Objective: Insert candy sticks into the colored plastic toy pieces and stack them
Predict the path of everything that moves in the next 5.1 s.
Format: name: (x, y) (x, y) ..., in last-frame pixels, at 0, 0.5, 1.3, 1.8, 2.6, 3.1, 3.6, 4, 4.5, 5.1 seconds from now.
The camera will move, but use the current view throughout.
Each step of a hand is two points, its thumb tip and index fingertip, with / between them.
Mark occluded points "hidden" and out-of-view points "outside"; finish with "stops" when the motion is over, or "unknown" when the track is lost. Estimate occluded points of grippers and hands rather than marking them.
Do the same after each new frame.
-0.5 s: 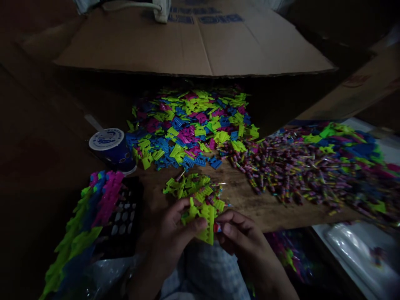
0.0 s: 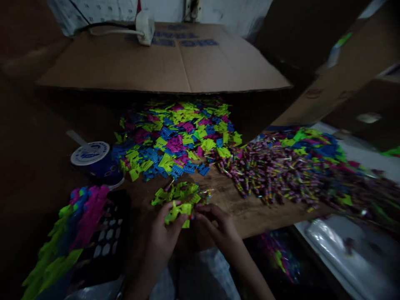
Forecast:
blue plastic toy piece: hidden (177, 172) (191, 186) (189, 212) (175, 222) (136, 237) (143, 229) (143, 234) (162, 202) (165, 211)
pink wrapped candy stick: hidden hidden (213, 189) (207, 208) (190, 223) (154, 220) hidden hidden hidden hidden
black perforated plastic basket: (103, 238) (103, 238) (103, 238) (103, 238) (103, 238) (103, 238) (103, 238) (103, 238) (128, 250) (140, 237)
stack of multicolored candy toys: (69, 235) (69, 235) (69, 235) (69, 235) (69, 235) (69, 235) (73, 225) (82, 220) (113, 218) (140, 206)
left hand: (182, 209)/(178, 200) (172, 173)/(170, 168) (190, 183)/(189, 172) (191, 204)/(192, 188) (180, 217)/(176, 198) (103, 257)/(96, 232) (81, 235)/(52, 215) (87, 227)/(62, 208) (115, 227)/(93, 206) (142, 214)/(127, 198)
right hand: (203, 208)/(201, 208) (240, 194)/(236, 189) (220, 187)/(216, 192) (209, 204)/(204, 206) (194, 223)/(192, 226) (154, 241)/(146, 239) (150, 235)/(149, 233) (146, 222)/(137, 214) (175, 197)/(170, 191) (152, 222)/(150, 220)

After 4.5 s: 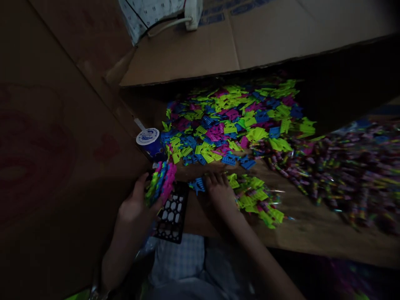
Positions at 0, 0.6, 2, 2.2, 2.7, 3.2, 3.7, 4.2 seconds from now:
blue plastic toy piece: (198, 185) (200, 193) hidden hidden hidden hidden hidden hidden
black perforated plastic basket: (169, 212) (178, 207) (168, 198) stops
stack of multicolored candy toys: (160, 185) (180, 182) (171, 197) (175, 198) stops
yellow toy with candy stick: hidden hidden (208, 167) (208, 167) (199, 208) (185, 217) stops
left hand: (161, 192)/(148, 173) (180, 189)/(170, 174) (170, 187)/(177, 187) (169, 187)/(176, 188) (166, 185)/(174, 188) (165, 185)/(172, 188) (174, 196)/(178, 186) (173, 195)/(178, 182)
right hand: (211, 183)/(206, 177) (188, 200)/(186, 197) (221, 172)/(219, 171) (208, 180)/(208, 177) (193, 216)/(191, 217) (199, 209)/(195, 203) (223, 204)/(222, 199) (202, 213)/(203, 213)

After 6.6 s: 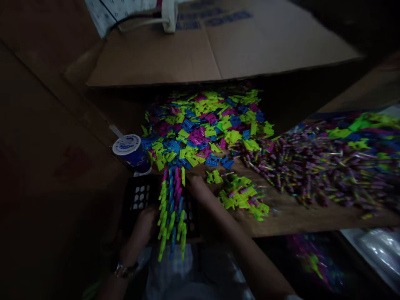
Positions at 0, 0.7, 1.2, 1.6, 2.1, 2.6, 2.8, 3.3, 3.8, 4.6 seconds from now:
yellow toy with candy stick: (214, 177) (209, 173) (187, 186) hidden hidden hidden hidden hidden hidden hidden
yellow toy with candy stick: hidden hidden hidden hidden (201, 193) (187, 187) hidden hidden hidden hidden
yellow toy with candy stick: hidden hidden hidden hidden hidden hidden hidden (203, 189) (189, 200) hidden
left hand: (159, 217)/(169, 217) (184, 171)/(186, 162) (188, 174)/(189, 165) (190, 179)/(189, 166) (187, 179)/(188, 167) (193, 188)/(189, 173) (190, 178)/(187, 168) (189, 176)/(192, 168) (197, 185)/(188, 163) (192, 195)/(196, 185)
right hand: (187, 181)/(181, 179) (199, 180)/(199, 177) (188, 190)/(180, 189) (237, 193)/(228, 190) (194, 200)/(190, 204) (210, 195)/(200, 188) (254, 193)/(244, 190) (193, 194)/(192, 197) (191, 203)/(184, 197) (204, 209)/(199, 208)

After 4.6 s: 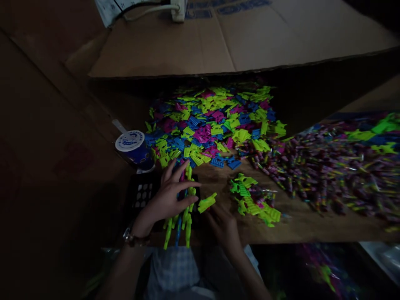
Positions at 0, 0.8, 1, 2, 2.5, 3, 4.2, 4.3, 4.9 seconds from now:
yellow toy with candy stick: (208, 203) (201, 214) (194, 217) (205, 217) (209, 213) (214, 215) hidden hidden hidden
green toy with candy stick: (240, 187) (240, 187) (240, 187) (240, 187) (240, 187) (240, 187) (227, 170) (222, 170) (206, 170)
left hand: (197, 196)/(201, 186) (196, 197)/(201, 183) (198, 202)/(203, 187) (196, 203)/(202, 194) (197, 203)/(202, 193) (198, 203)/(203, 194) (196, 218)/(200, 189) (196, 218)/(198, 184) (198, 218)/(196, 183)
right hand: (208, 211)/(204, 210) (197, 215)/(190, 212) (199, 214)/(190, 211) (199, 224)/(191, 222) (200, 221)/(196, 221) (201, 222)/(196, 218) (232, 180)/(230, 177) (217, 178)/(215, 176) (197, 176)/(195, 176)

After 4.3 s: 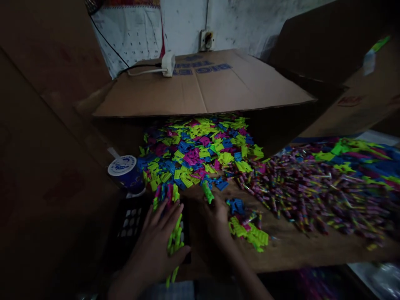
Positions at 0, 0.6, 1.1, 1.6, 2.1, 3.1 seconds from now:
green toy with candy stick: (208, 192) (194, 193) (183, 194) (183, 195) (183, 195) hidden
yellow toy with candy stick: hidden hidden (234, 226) (229, 227) (204, 203) (182, 200)
right hand: (204, 200)/(203, 199) (186, 199)/(184, 199) (187, 201)/(182, 200) (250, 222)/(241, 219) (190, 209)/(189, 208) (256, 219)/(247, 214)

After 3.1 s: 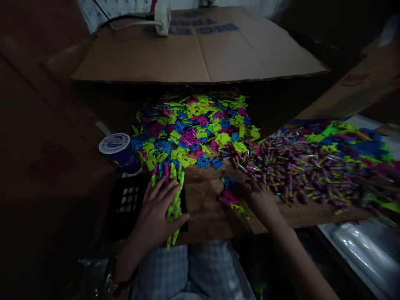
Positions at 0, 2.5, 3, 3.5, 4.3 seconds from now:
yellow toy with candy stick: hidden (241, 206) (229, 191) (202, 208) (184, 220)
right hand: (249, 193)/(240, 190) (207, 198)/(199, 187) (238, 196)/(233, 192) (191, 215)/(187, 215) (252, 212)/(248, 208)

